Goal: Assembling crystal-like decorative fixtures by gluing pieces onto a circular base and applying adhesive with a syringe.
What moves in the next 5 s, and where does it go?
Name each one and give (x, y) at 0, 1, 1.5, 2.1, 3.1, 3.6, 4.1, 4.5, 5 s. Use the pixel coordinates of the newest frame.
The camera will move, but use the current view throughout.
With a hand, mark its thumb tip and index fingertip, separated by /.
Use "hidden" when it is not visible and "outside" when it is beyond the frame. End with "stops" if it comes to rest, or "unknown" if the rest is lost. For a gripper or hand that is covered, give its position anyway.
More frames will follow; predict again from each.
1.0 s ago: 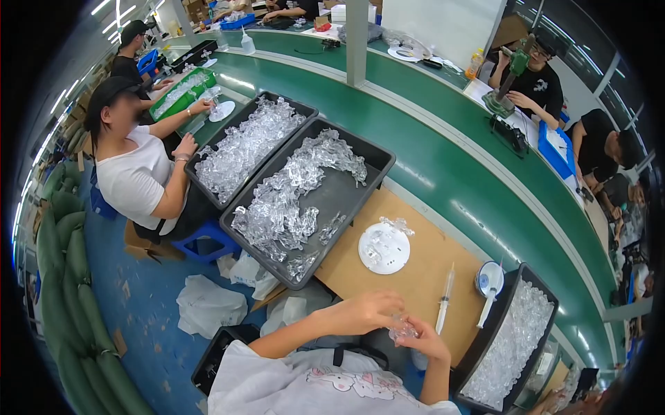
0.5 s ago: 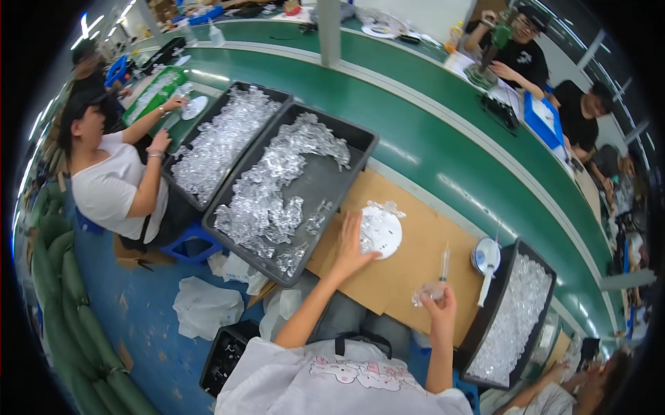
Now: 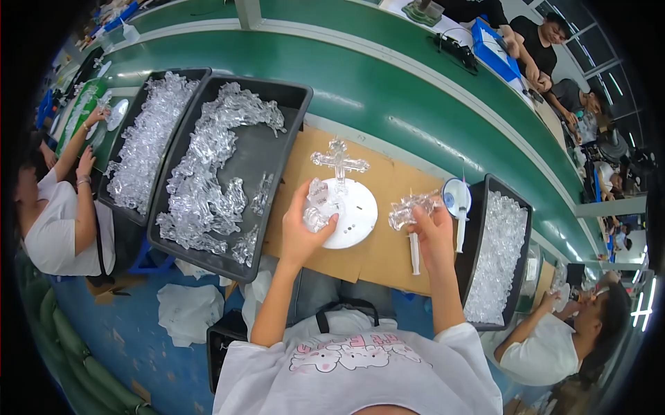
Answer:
clear crystal figurine: (412, 211) (375, 202) (370, 220) (359, 218) (366, 215) (376, 211) (368, 214) (359, 217) (345, 201)
white round base with crystal cross: (344, 214) (332, 218) (330, 219) (329, 220) (334, 221) (334, 221) (336, 220) (336, 220) (340, 214)
left hand: (334, 217)/(312, 181) (347, 227)/(337, 196) (342, 231)/(334, 201) (342, 232)/(328, 194) (347, 237)/(331, 193) (342, 237)/(329, 194) (344, 237)/(330, 194) (342, 236)/(328, 195) (340, 225)/(319, 191)
right hand: (416, 209)/(419, 198) (373, 212)/(385, 209) (369, 227)/(380, 223) (364, 222)/(372, 209) (371, 218)/(377, 209) (376, 216)/(380, 209) (371, 216)/(378, 209) (362, 220)/(369, 210) (508, 255)/(511, 247)

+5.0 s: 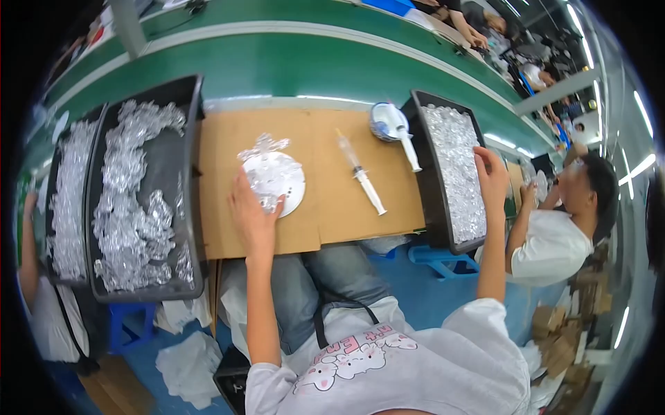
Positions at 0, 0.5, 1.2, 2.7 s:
small clear crystal piece: hidden hidden (316, 195) (255, 196)
left hand: (280, 198)/(242, 170) (278, 253)/(242, 232) (278, 245)/(266, 229) (263, 200)/(263, 188)
right hand: (471, 158)/(471, 149) (427, 140)/(429, 130) (326, 192)/(320, 182) (366, 197)/(360, 176)

